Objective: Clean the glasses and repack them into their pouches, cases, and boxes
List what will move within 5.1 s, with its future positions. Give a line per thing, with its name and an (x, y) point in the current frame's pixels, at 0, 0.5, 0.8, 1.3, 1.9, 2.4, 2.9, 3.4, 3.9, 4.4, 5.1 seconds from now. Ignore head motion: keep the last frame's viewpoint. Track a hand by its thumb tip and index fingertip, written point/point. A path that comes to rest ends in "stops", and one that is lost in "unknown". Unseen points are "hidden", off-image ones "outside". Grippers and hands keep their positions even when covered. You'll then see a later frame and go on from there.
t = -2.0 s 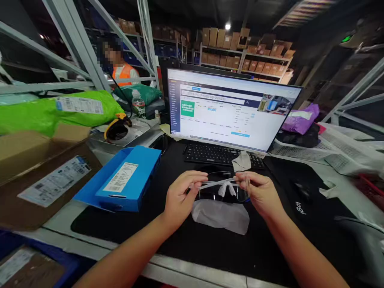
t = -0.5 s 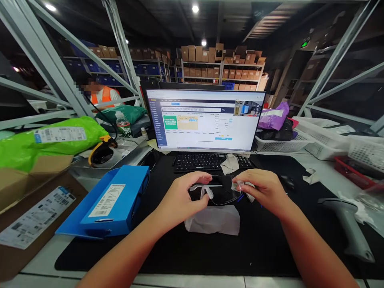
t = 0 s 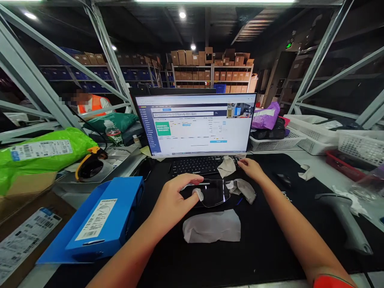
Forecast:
clear-lens sports glasses: (207, 193) (198, 183) (199, 188) (197, 208) (192, 205) (198, 205) (195, 202) (201, 205) (201, 204) (198, 206) (200, 214)
light grey cleaning cloth: (227, 166) (223, 168) (229, 162) (213, 226) (207, 214) (207, 214) (209, 203) (220, 214) (212, 210) (213, 211) (211, 225)
left hand: (196, 191)/(203, 181) (187, 183)/(191, 172) (186, 187)/(193, 175) (191, 207)/(205, 190) (192, 201)/(203, 197) (196, 204)/(206, 200) (192, 199)/(204, 193) (191, 200)/(202, 191) (199, 204)/(208, 205) (198, 202)/(208, 202) (199, 208)/(209, 206)
right hand: (236, 161)/(236, 161) (223, 152)/(222, 150) (238, 146)/(237, 154) (210, 230)/(211, 230) (198, 212)/(221, 218) (198, 210)/(220, 217) (199, 209)/(222, 212) (215, 209)/(241, 202) (208, 201)/(226, 211) (207, 201)/(226, 215) (200, 219)/(225, 230)

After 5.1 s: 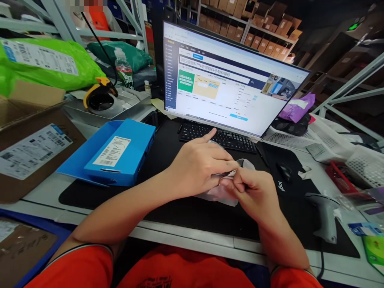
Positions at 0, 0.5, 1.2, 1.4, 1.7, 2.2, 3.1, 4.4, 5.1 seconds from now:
clear-lens sports glasses: (226, 175) (232, 173) (223, 170) (233, 166) (232, 149) (240, 151) (237, 152) (238, 158) (244, 172)
light grey cleaning cloth: (227, 188) (230, 189) (234, 181) (227, 184) (245, 163) (235, 171) (250, 161) (255, 169) (266, 188)
left hand: (227, 170)/(236, 171) (228, 168)/(236, 169) (215, 161)/(229, 161) (230, 166)/(236, 169) (210, 156)/(225, 141) (226, 169)/(236, 157) (236, 168)/(235, 170) (235, 170)/(238, 169) (231, 175)/(231, 176)
right hand: (224, 180)/(248, 195) (225, 182)/(251, 193) (234, 181)/(260, 186) (226, 174)/(247, 187) (254, 153)/(266, 170) (232, 167)/(251, 184) (269, 144)/(264, 162) (271, 147)/(274, 165) unknown

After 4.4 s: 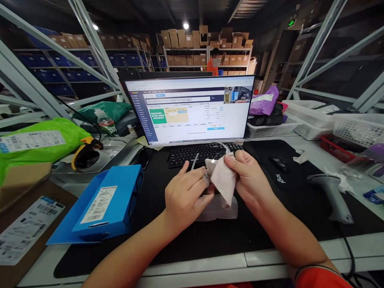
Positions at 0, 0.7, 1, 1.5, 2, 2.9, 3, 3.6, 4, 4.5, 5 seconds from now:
clear-lens sports glasses: (209, 172) (218, 183) (218, 193) (209, 191) (214, 202) (213, 200) (210, 197) (212, 179) (207, 172) (197, 160) (194, 160)
light grey cleaning cloth: (224, 178) (238, 193) (244, 200) (217, 190) (234, 201) (226, 206) (218, 210) (239, 157) (250, 148) (237, 166) (205, 171)
left hand: (210, 184)/(211, 183) (207, 191)/(207, 192) (208, 196)/(205, 198) (209, 193)/(203, 197) (206, 198)/(202, 203) (211, 202)/(204, 206) (210, 200)/(203, 204) (202, 186)/(200, 187) (198, 181)/(193, 183) (197, 176)/(189, 175) (197, 174)/(194, 171)

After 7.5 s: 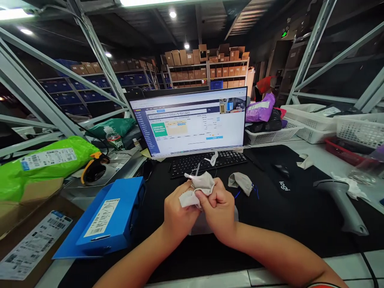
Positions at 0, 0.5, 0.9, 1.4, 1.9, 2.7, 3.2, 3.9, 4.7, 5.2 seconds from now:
clear-lens sports glasses: (203, 171) (204, 170) (202, 171) (200, 172) (199, 172) (210, 191) (208, 203) (203, 213) (205, 211) (205, 200)
light grey cleaning cloth: (199, 189) (204, 182) (209, 185) (201, 189) (197, 186) (231, 178) (219, 212) (216, 213) (218, 222) (212, 217)
left hand: (201, 194)/(201, 194) (207, 196)/(202, 201) (210, 199)/(208, 194) (207, 200)/(202, 193) (203, 192)/(199, 187) (201, 205)/(205, 200) (210, 219)/(203, 212) (207, 216)/(201, 214) (206, 211)/(202, 213) (207, 210)/(203, 213)
right hand: (199, 188)/(217, 206) (209, 174)/(225, 189) (213, 171)/(232, 183) (201, 187)/(223, 197) (199, 182)/(219, 194) (234, 177)/(262, 183) (210, 198)/(234, 200) (213, 217)/(237, 204) (216, 223)/(236, 213) (209, 216)/(229, 208)

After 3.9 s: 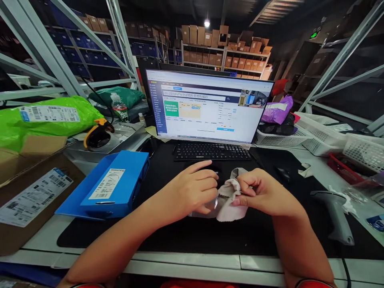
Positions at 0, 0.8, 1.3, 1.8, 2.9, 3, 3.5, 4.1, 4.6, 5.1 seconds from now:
clear-lens sports glasses: (215, 198) (218, 197) (219, 186) (219, 184) (204, 151) (203, 154) (206, 160) (214, 165) (222, 173) (215, 157)
light grey cleaning cloth: (230, 201) (230, 209) (226, 204) (228, 205) (238, 159) (230, 162) (210, 179) (227, 171) (238, 180) (212, 182)
left hand: (218, 201)/(212, 199) (219, 197)/(214, 198) (220, 196)/(214, 198) (221, 197)/(214, 198) (198, 163)/(195, 167) (199, 164)/(194, 167) (205, 175)/(204, 172) (215, 186)/(219, 183) (223, 193)/(223, 189) (211, 180)/(210, 186)
right hand: (227, 204)/(253, 196) (228, 209)/(250, 204) (223, 202)/(244, 198) (226, 195)/(247, 196) (249, 150)/(249, 155) (240, 154)/(243, 162) (211, 176)/(226, 189) (233, 162)/(242, 177) (243, 160)/(254, 180) (215, 177)/(230, 199)

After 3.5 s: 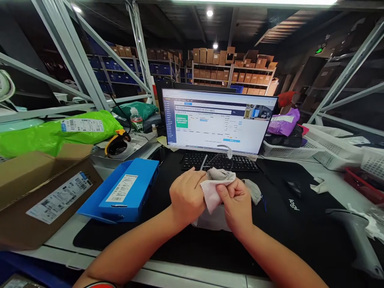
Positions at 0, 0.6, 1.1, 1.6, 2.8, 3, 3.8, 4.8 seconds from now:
clear-lens sports glasses: (212, 170) (220, 175) (227, 183) (221, 167) (214, 183) (217, 179) (221, 180) (216, 178)
light grey cleaning cloth: (216, 188) (233, 181) (243, 190) (218, 191) (227, 188) (225, 190) (218, 200) (264, 182)
left hand: (212, 183)/(211, 181) (221, 195)/(224, 192) (229, 202)/(228, 198) (217, 189)/(216, 195) (215, 185)/(218, 171) (211, 191)/(223, 184) (216, 193)/(226, 190) (199, 171)/(206, 167)
right hand: (217, 185)/(231, 198) (238, 172)/(247, 188) (247, 171)/(259, 190) (220, 186)/(235, 209) (229, 184)/(248, 192) (227, 186)/(242, 196) (218, 205)/(237, 211) (257, 171)/(257, 166)

